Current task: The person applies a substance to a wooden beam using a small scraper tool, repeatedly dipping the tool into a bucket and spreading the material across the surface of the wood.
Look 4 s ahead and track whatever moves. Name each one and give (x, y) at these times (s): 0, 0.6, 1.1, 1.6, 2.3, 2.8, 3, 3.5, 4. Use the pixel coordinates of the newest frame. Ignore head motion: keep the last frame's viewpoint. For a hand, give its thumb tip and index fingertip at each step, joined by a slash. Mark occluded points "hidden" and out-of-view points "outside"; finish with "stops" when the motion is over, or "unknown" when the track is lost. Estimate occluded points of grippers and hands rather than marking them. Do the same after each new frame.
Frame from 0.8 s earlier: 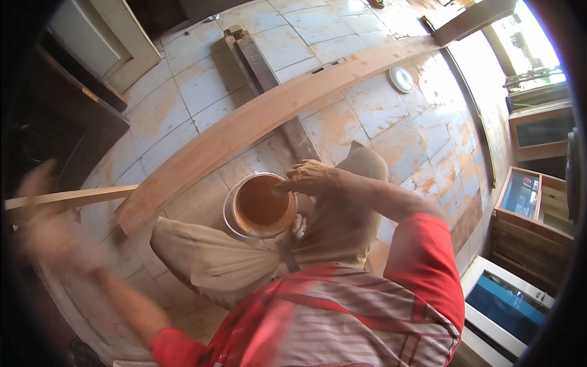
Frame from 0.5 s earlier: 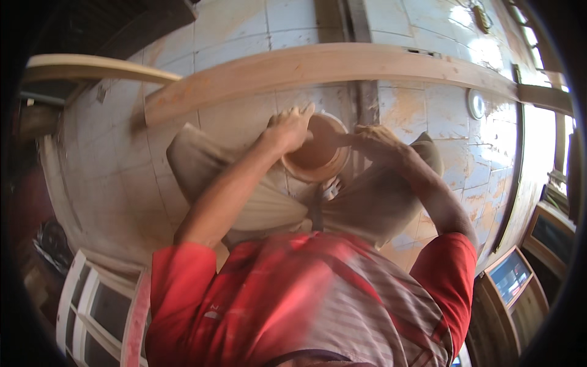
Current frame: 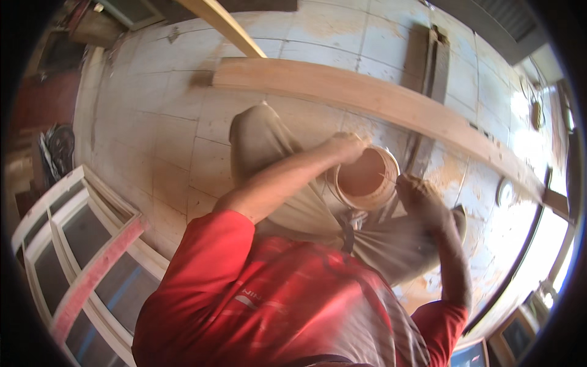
white bucket of brown wood filler: (366, 178) (365, 177) (362, 175) (371, 179) (372, 177) (360, 177) (365, 181) (364, 179) (340, 163)
small metal scraper: (394, 181) (408, 190) (475, 165) (467, 161) (468, 154) (481, 202) (471, 217) hidden hidden
left hand: (359, 152)/(365, 142) (358, 151)/(362, 142) (346, 156)/(345, 133) (362, 174)/(355, 159) (362, 168)/(357, 160) (336, 166)/(335, 159) (349, 169)/(346, 163) (373, 177)/(368, 180) (331, 153)/(318, 156)
right hand: (402, 189)/(400, 184) (415, 199)/(414, 198) (466, 180)/(474, 172) (463, 175)/(465, 173) (469, 174)/(470, 169) (476, 204)/(475, 202) (466, 214)/(462, 214) (467, 209)/(472, 210) (397, 293)/(406, 289)

